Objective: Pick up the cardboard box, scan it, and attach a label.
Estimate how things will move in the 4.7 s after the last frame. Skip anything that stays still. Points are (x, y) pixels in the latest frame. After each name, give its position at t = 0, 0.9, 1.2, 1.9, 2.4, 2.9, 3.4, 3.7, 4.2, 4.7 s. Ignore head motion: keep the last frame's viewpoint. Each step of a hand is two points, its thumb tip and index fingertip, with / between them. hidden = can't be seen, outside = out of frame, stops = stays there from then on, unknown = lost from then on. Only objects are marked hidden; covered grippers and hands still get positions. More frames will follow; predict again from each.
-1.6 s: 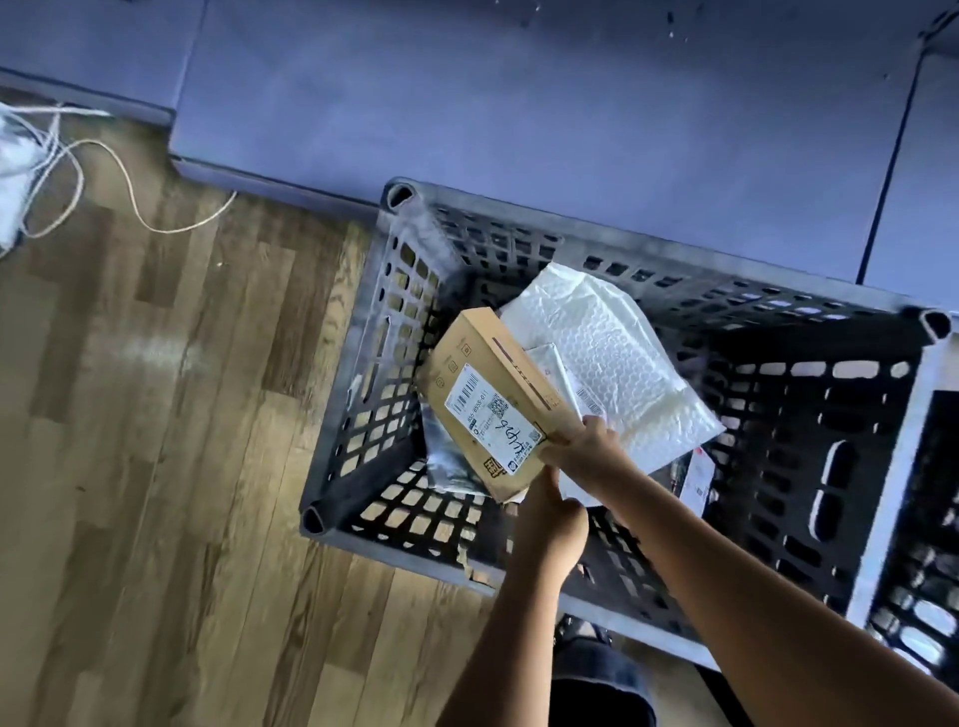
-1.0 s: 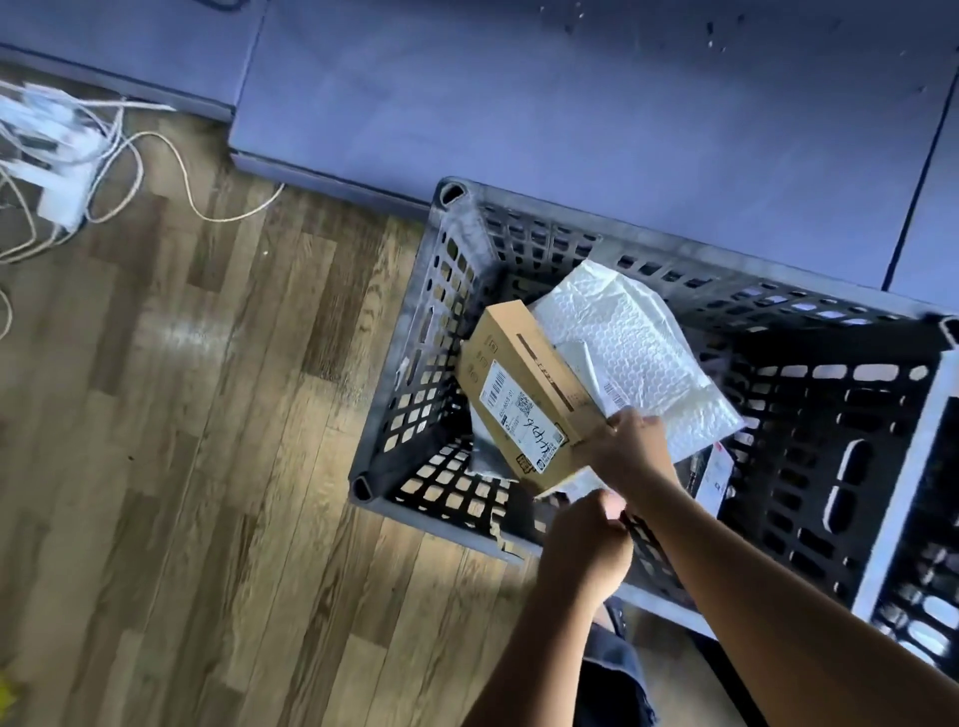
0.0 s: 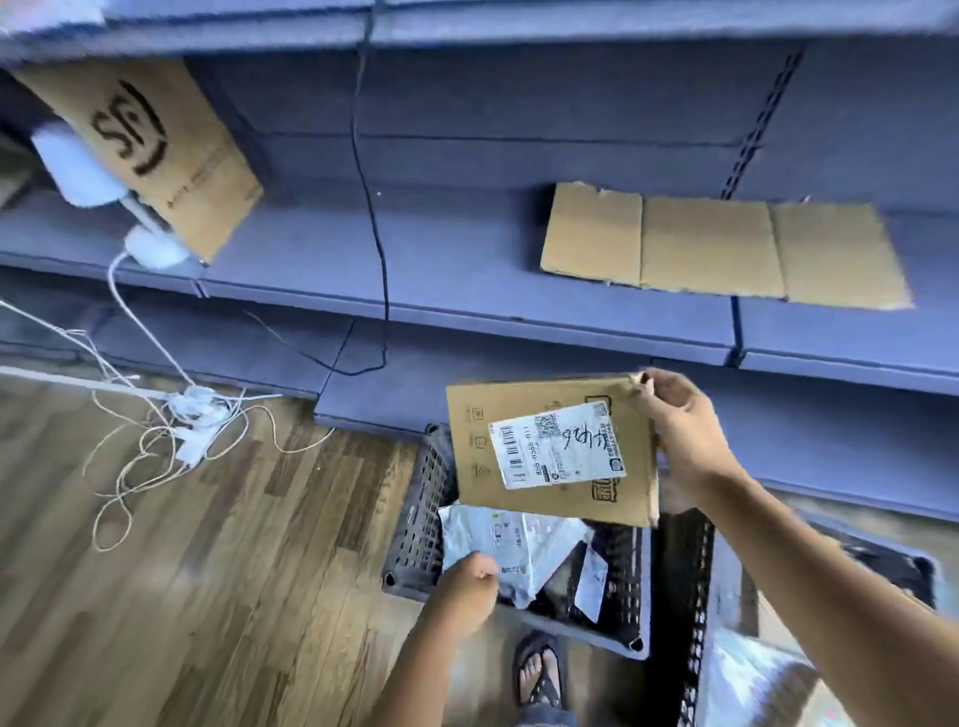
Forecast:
brown cardboard box with shipping label: (551, 450) outside outside outside outside outside outside outside outside outside
left hand: (486, 581)/(505, 588) (142, 212)/(180, 210) (139, 159)/(180, 164) (248, 35)/(281, 51) outside outside outside outside outside outside
right hand: (619, 387)/(628, 376) outside outside outside outside outside outside outside outside outside

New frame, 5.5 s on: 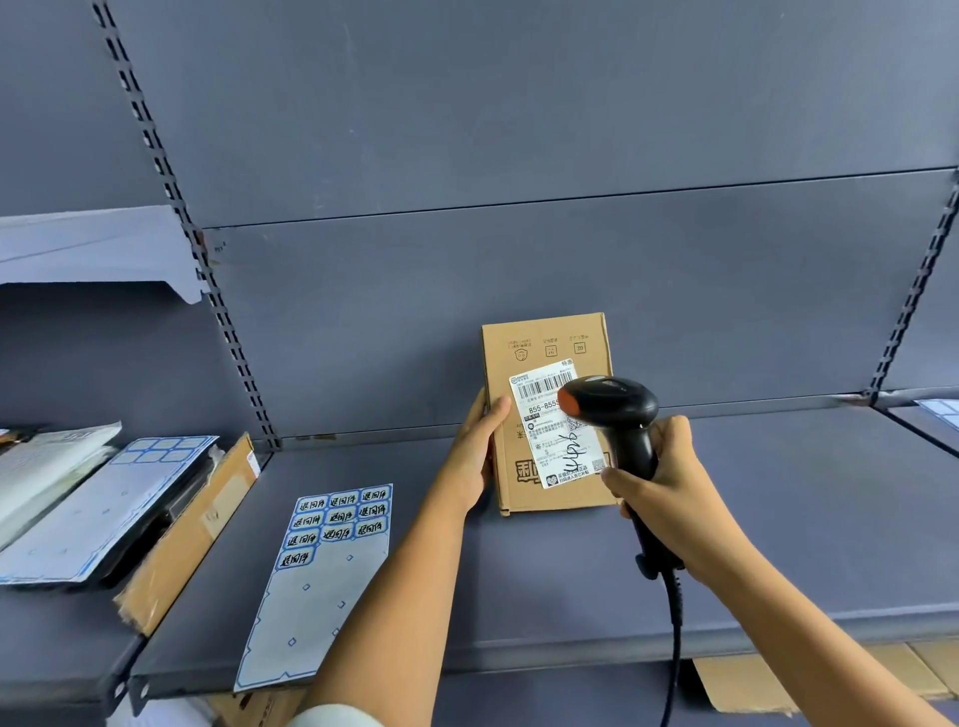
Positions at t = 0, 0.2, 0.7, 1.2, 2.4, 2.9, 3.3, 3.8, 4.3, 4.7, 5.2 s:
brown cardboard box with shipping label: (550, 412) (550, 412) (551, 411) (554, 412) (549, 471) (536, 474) stops
black and orange barcode scanner: (629, 457) (634, 455) (639, 447) (717, 464) (708, 455) stops
left hand: (518, 400)/(518, 383) (514, 400)/(519, 385) (516, 401)/(521, 383) (518, 398)/(518, 383) (368, 475)/(383, 469) (293, 551)/(316, 524) (305, 569)/(304, 532) (313, 562)/(303, 539) (309, 560)/(304, 547) (296, 559)/(301, 547) (288, 559)/(288, 564)
right hand: (607, 472)/(635, 451) (609, 472)/(634, 449) (613, 461)/(644, 441) (701, 454)/(709, 481) (577, 452)/(591, 469) (400, 498)/(386, 488) (329, 548)/(317, 520) (327, 550)/(312, 525) (328, 552)/(315, 528) (328, 556)/(317, 530) (327, 556)/(309, 535)

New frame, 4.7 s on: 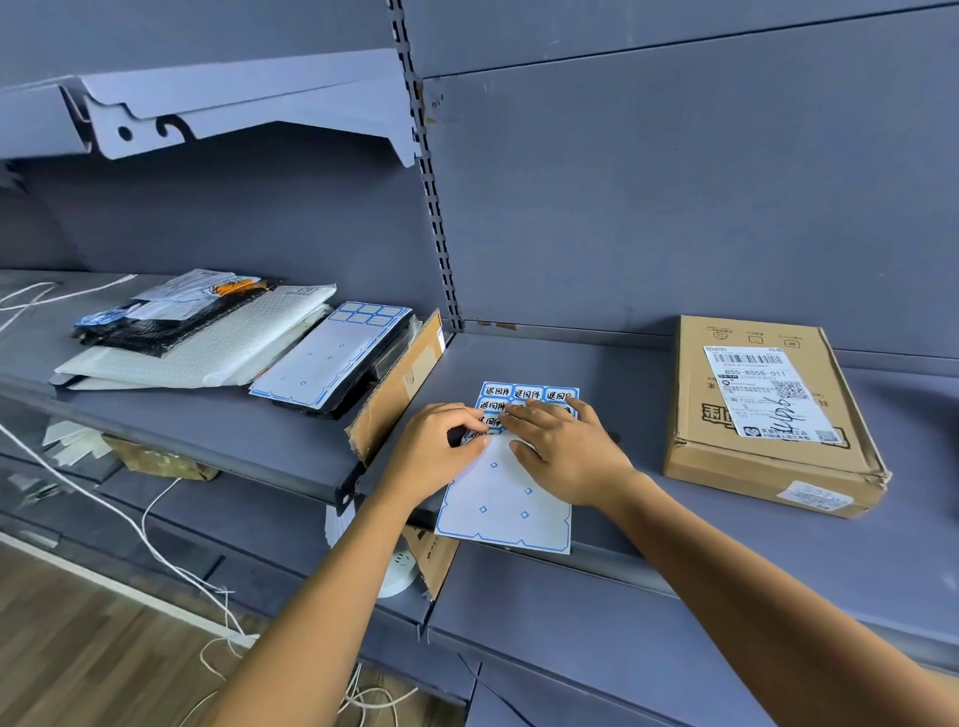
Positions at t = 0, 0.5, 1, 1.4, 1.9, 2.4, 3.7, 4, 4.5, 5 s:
small blue-bordered sticker label: (478, 436) (482, 430) (484, 420) (471, 410) (544, 370) (675, 367) (833, 378) (835, 380) (826, 375) (826, 377)
left hand: (481, 434)/(485, 425) (475, 433)/(474, 437) (467, 424)/(466, 433) (458, 412)/(459, 420) (537, 371)/(528, 386) (656, 357)/(650, 369) (810, 378)/(832, 350) (809, 379)/(834, 350) (820, 383)/(845, 353) (800, 377)/(790, 364)
right hand: (516, 440)/(500, 413) (516, 440)/(494, 416) (516, 439)/(494, 414) (518, 436)/(511, 427) (569, 341)/(565, 383) (685, 357)/(687, 377) (856, 371)/(846, 386) (860, 379)/(860, 391) (825, 393)/(829, 416) (805, 422)/(812, 421)

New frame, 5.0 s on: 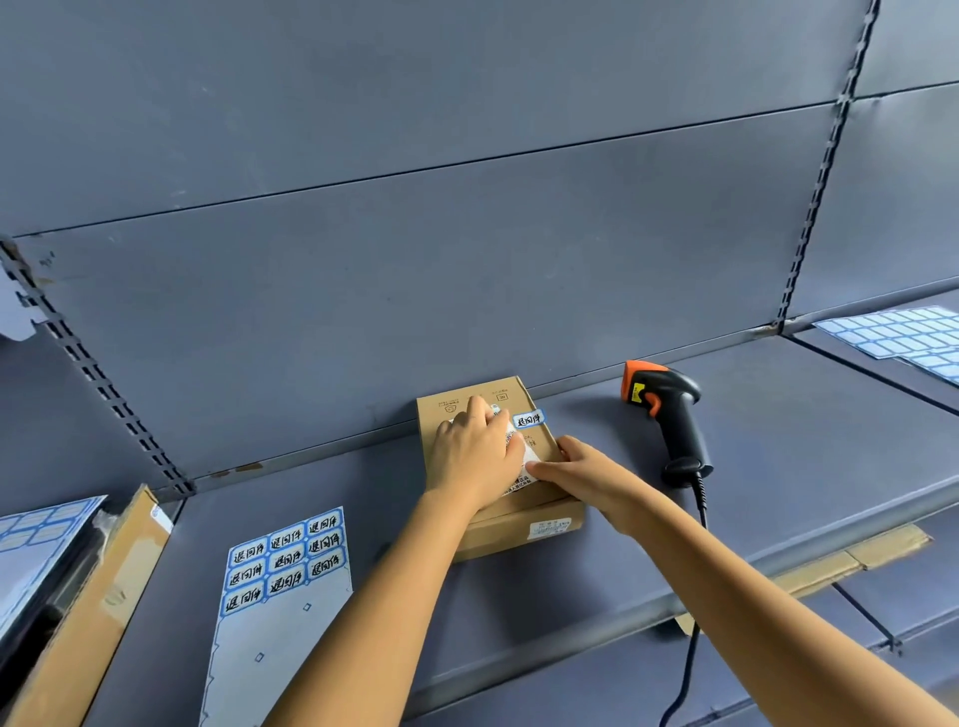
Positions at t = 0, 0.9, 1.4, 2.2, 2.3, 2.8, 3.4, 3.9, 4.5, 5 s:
brown cardboard box with shipping label: (498, 465) (750, 458) outside hidden hidden hidden hidden outside outside outside
small blue-bordered sticker label: (527, 420) (765, 386) outside hidden hidden hidden hidden outside outside outside
left hand: (510, 428)/(503, 416) (544, 509)/(544, 492) outside outside outside unknown
right hand: (524, 465)/(530, 459) (809, 487)/(799, 435) outside unknown

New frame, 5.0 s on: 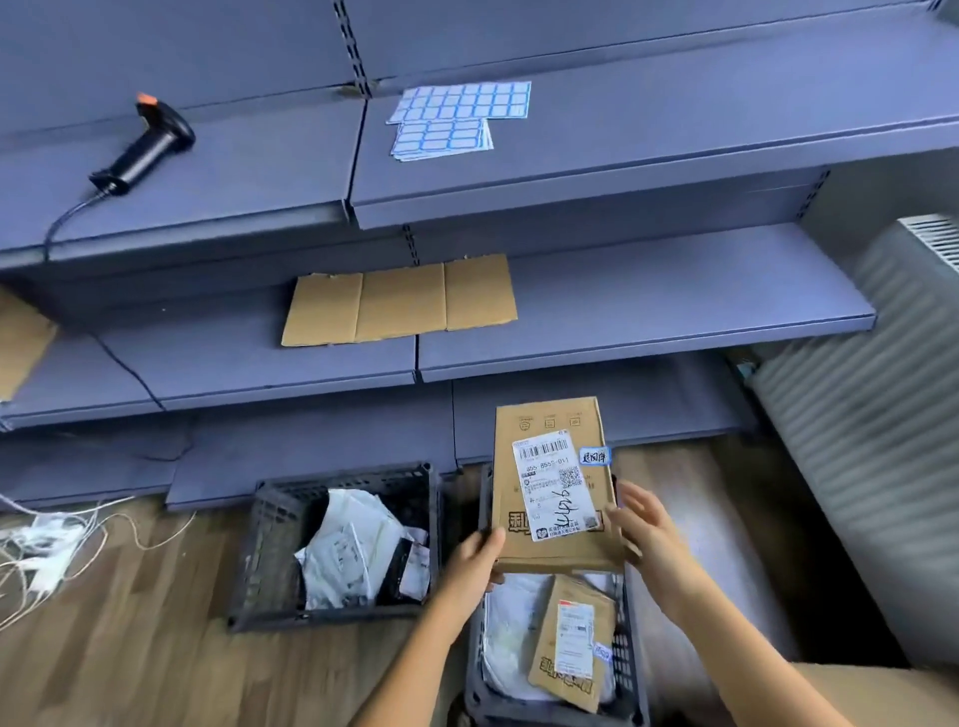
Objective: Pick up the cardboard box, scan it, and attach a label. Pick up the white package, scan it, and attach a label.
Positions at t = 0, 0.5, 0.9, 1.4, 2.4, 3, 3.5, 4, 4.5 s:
brown cardboard box with shipping label: (556, 484) (530, 550) (523, 595) (512, 601) (465, 582) hidden hidden hidden hidden
small blue-bordered sticker label: (595, 456) (553, 526) (543, 575) (531, 602) (477, 591) hidden hidden hidden hidden
white plastic mailer package: (337, 567) (337, 567) (337, 567) (337, 567) (337, 567) (337, 567) (320, 566) (324, 543) (251, 531)
left hand: (501, 528)/(508, 535) (503, 586)/(505, 596) (501, 647)/(496, 651) (495, 656)/(498, 651) (402, 586)/(409, 593) (320, 558)/(328, 562) (316, 572)/(325, 576) (283, 556)/(290, 559) (205, 530)/(204, 541)
right hand: (604, 510)/(607, 484) (586, 620)/(595, 615) (563, 655)/(575, 642) (536, 637)/(547, 625) (411, 607)/(414, 600) (342, 562)/(344, 563) (333, 567)/(332, 563) (315, 529)/(316, 517) (238, 504)/(230, 491)

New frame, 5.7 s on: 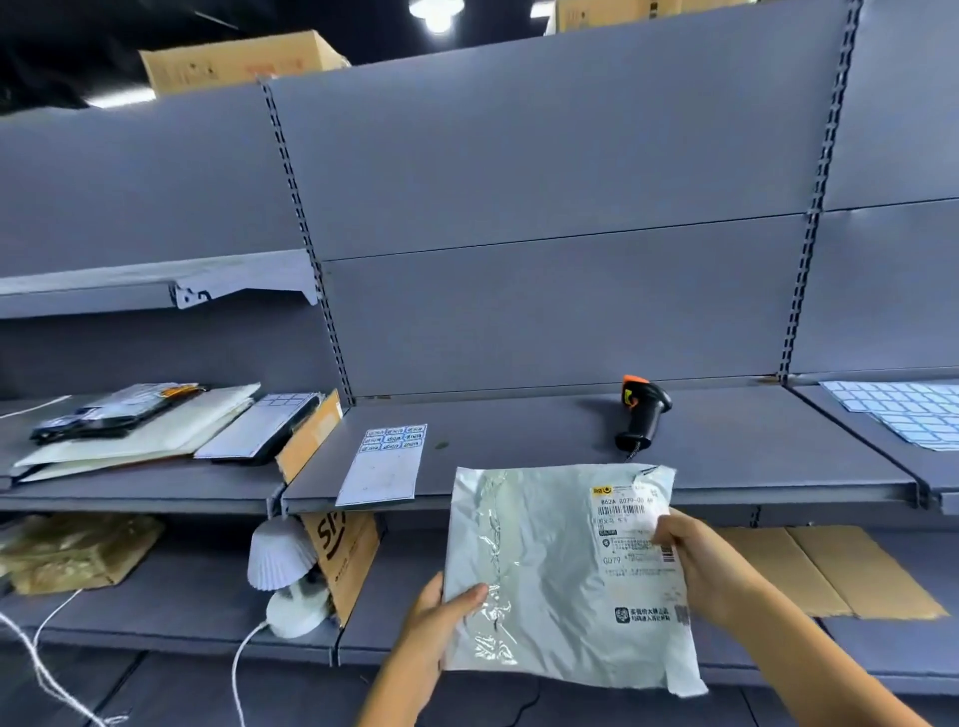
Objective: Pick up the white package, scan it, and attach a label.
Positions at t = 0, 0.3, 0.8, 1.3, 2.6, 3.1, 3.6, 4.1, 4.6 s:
black and orange barcode scanner: (643, 412) (643, 412) (643, 412) (637, 409) (590, 384) (569, 383) (574, 381) (619, 399) (634, 408)
white plastic mailer package: (569, 577) (551, 504) (542, 416) (525, 383) stops
left hand: (489, 596)/(477, 575) (478, 527)/(471, 505) (479, 424)/(474, 408) (482, 387)/(479, 370) (481, 397)/(481, 378) stops
right hand: (653, 544)/(624, 523) (624, 470)/(610, 460) (602, 395)/(598, 385) (632, 408)/(663, 409) (574, 405)/(593, 399) (559, 408)/(573, 401) (561, 407)/(575, 401) (612, 399)/(629, 400) (625, 404)/(640, 416)

